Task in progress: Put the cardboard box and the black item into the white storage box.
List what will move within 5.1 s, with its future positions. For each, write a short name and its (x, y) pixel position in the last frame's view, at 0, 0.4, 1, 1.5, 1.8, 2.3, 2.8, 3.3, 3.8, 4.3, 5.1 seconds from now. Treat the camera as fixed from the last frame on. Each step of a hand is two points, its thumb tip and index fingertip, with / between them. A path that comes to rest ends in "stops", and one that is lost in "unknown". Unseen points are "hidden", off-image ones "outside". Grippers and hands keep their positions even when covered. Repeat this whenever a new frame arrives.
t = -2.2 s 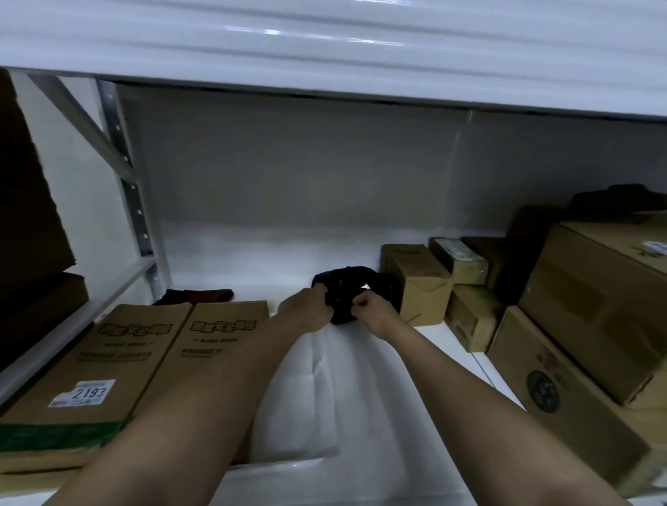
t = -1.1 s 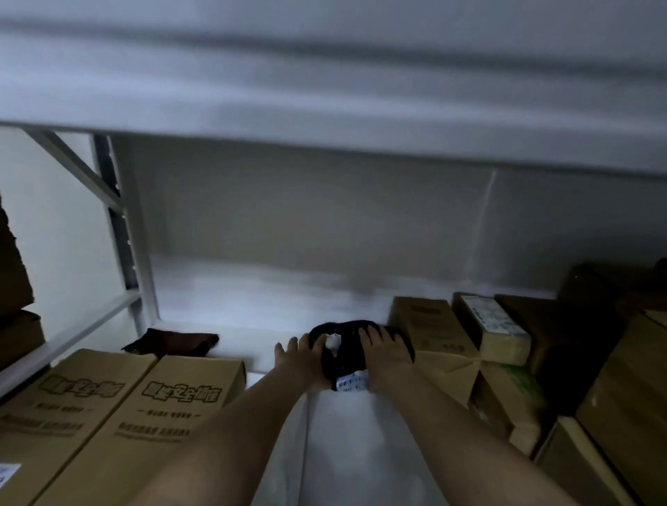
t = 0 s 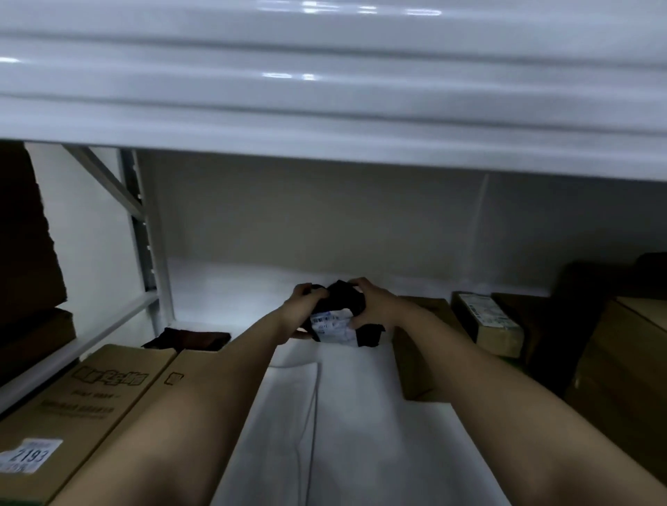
black plastic parcel: (338, 312) (332, 313) (280, 321) (250, 356) (253, 360) (263, 364) (260, 375) (262, 381) (254, 384) (256, 386) (252, 396)
left hand: (326, 290)/(319, 286) (303, 292)/(305, 298) (266, 302)/(252, 297) (259, 342)/(247, 319) (266, 353)/(259, 327) (274, 369)/(270, 342) (278, 375)/(271, 351) (280, 393)/(278, 371) (271, 358)/(268, 357) (275, 378)/(272, 350) (272, 373)/(273, 362)
right hand: (348, 325)/(350, 282) (335, 274)/(337, 274) (315, 296)/(316, 307) (302, 362)/(294, 354) (304, 361)/(300, 363) (303, 367)/(319, 359) (293, 376)/(307, 369) (301, 350)/(309, 366) (293, 367)/(288, 342) (287, 364)/(295, 347) (292, 360)/(288, 346)

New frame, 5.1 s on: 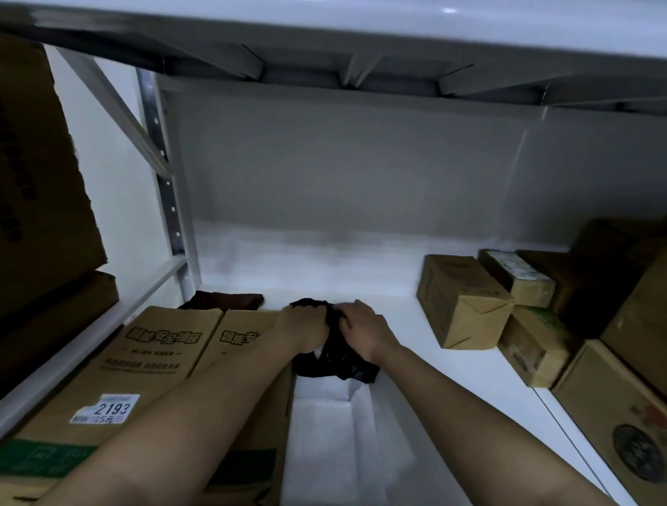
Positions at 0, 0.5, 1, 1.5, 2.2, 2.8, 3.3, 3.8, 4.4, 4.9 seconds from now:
black plastic parcel: (333, 344) (369, 341) stops
small plain cardboard box: (465, 303) (465, 303) (468, 303) (468, 304) (465, 283) (451, 282) (467, 291) (475, 316) (387, 344) (325, 387)
left hand: (323, 328)/(319, 319) (382, 281)/(379, 274) (470, 291)/(451, 285) (485, 299)/(459, 294) (475, 249)/(438, 253) (452, 232)/(450, 267) (460, 233)/(458, 272) (438, 266)/(488, 293) (357, 268)/(395, 305) (294, 311)/(323, 347)
right hand: (342, 315)/(333, 303) (403, 279)/(398, 269) (485, 276)/(495, 263) (501, 288)/(504, 293) (488, 256)/(498, 256) (504, 229)/(471, 252) (517, 238)/(493, 257) (545, 279)/(501, 280) (451, 280)/(420, 277) (378, 322)/(337, 336)

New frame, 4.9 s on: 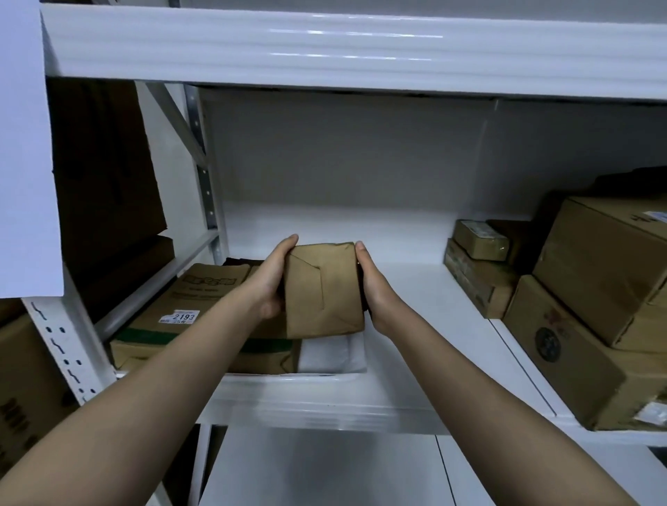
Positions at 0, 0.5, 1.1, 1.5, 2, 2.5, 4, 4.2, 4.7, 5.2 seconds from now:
small plain cardboard box: (324, 290) (323, 308) (318, 323) (319, 324) (317, 312) (318, 313) (322, 321) stops
left hand: (303, 235)/(321, 260) (300, 262)/(319, 271) (330, 262)/(318, 287) (360, 286)/(325, 271) (355, 273)/(321, 260) (353, 275)/(319, 259) (358, 287)/(325, 269) (353, 271)/(324, 261) (342, 277)/(329, 264) (341, 283)/(329, 269)
right hand: (353, 238)/(331, 260) (355, 272)/(334, 277) (356, 296)/(353, 286) (366, 304)/(357, 299) (359, 316)/(356, 326) (358, 314)/(358, 324) (367, 317)/(366, 321) (364, 275)/(361, 277) (362, 268)/(346, 276) (362, 294)/(337, 314)

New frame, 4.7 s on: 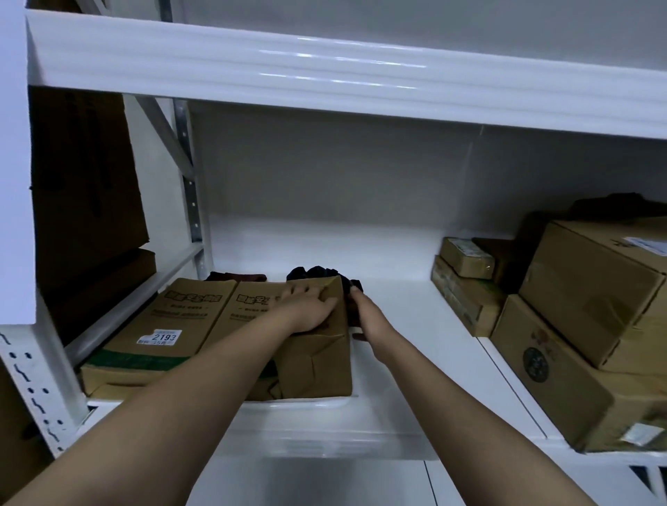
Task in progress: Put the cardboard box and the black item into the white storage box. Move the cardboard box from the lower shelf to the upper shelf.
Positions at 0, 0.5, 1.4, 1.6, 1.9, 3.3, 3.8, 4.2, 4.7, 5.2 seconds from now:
large cardboard box with shipping label and 3090 sticker: (599, 292) (599, 292) (599, 292) (599, 292) (599, 292) (599, 292) outside outside outside outside
left hand: (334, 296)/(320, 282) (333, 303)/(320, 287) (355, 283)/(356, 288) (380, 283)/(383, 289) (437, 289)/(431, 280) (574, 244)/(560, 261) (627, 246)/(592, 269) (602, 253)/(610, 290) (570, 257)/(620, 271) (493, 290)/(555, 309)
right hand: (354, 287)/(337, 294) (354, 314)/(329, 334) (387, 322)/(384, 327) (403, 316)/(399, 323) (444, 318)/(437, 322) (614, 260)/(596, 250) outside outside outside outside

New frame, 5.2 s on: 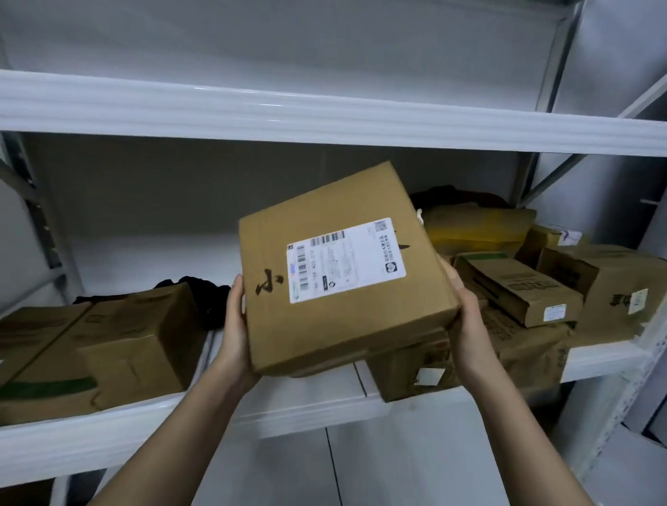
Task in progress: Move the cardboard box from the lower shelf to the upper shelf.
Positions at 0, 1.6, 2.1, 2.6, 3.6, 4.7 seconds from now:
large cardboard box with shipping label and 3090 sticker: (344, 271) (377, 348) hidden outside outside outside
left hand: (250, 274)/(290, 283) (230, 264)/(212, 220) unknown

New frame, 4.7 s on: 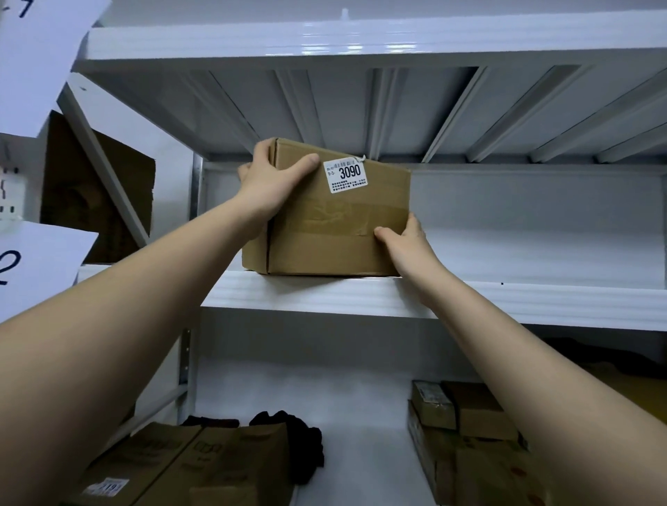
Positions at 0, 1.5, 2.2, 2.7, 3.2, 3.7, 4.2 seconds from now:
large cardboard box with shipping label and 3090 sticker: (328, 212) (196, 232) stops
left hand: (320, 154)/(280, 139) (188, 212)/(184, 191) (191, 230)/(187, 202) (194, 241)/(194, 224) (196, 227)/(198, 230) (270, 242)/(269, 242) (369, 257)/(367, 260)
right hand: (374, 224)/(399, 210) (220, 222)/(228, 199) (220, 236)/(222, 217) (231, 256)/(231, 232) (240, 236)/(255, 236) (301, 245)/(312, 248) (413, 264)/(408, 267)

